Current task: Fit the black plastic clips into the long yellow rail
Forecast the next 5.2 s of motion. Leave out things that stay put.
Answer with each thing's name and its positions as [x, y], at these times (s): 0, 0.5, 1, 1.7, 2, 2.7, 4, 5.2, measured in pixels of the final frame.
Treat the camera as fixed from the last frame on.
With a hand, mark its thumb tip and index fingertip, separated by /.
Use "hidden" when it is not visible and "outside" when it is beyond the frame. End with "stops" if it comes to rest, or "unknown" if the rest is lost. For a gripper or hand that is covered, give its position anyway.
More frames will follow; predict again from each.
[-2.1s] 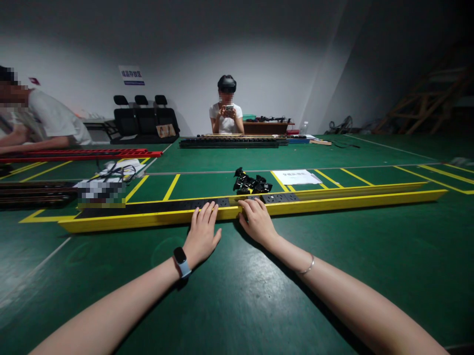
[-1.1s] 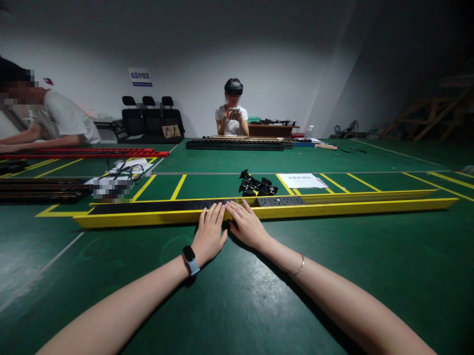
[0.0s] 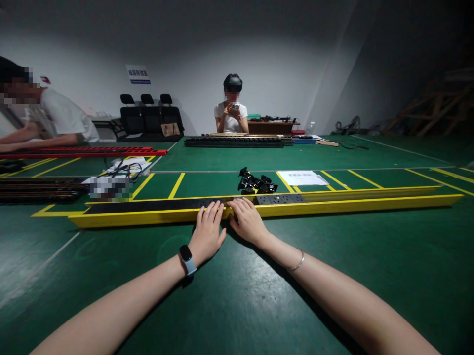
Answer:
long yellow rail: [268, 209] [268, 209] [268, 209] [268, 209] [271, 210] [298, 207] [294, 207] [293, 206]
right hand: [232, 218]/[225, 205] [232, 219]/[224, 206] [235, 215]/[231, 201] [228, 213]/[231, 210] [231, 210]/[235, 211] [256, 211]/[256, 204] [254, 213]/[249, 204] [249, 213]/[243, 203]

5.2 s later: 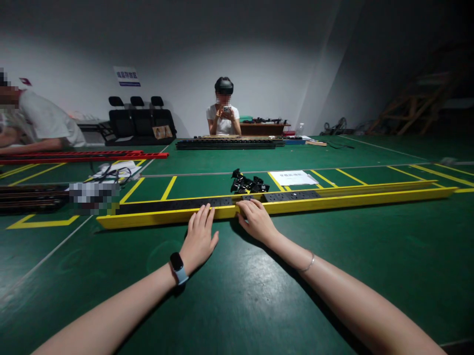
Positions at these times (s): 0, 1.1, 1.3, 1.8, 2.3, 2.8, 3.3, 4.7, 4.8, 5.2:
right hand: [241, 214]/[235, 205] [244, 211]/[244, 199] [240, 217]/[236, 202] [224, 218]/[219, 204] [230, 215]/[225, 203] [227, 217]/[219, 205] [230, 217]/[221, 206] [235, 212]/[229, 201] [235, 211]/[230, 201] [231, 213]/[225, 206]

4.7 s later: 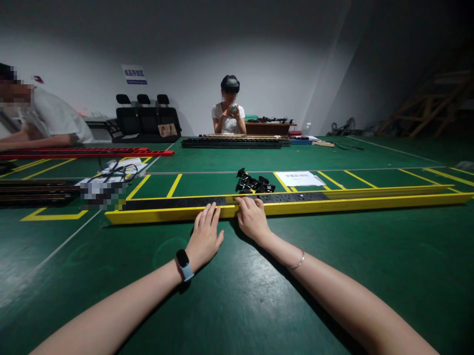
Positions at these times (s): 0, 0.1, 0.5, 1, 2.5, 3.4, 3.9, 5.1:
long yellow rail: [292, 207] [292, 207] [293, 207] [297, 207] [303, 206] stops

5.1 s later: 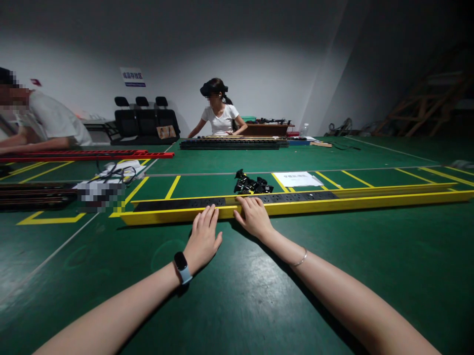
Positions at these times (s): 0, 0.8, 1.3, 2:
right hand: [235, 211]/[236, 199] [230, 221]/[223, 205] [227, 219]/[224, 206] [227, 221]/[220, 207]

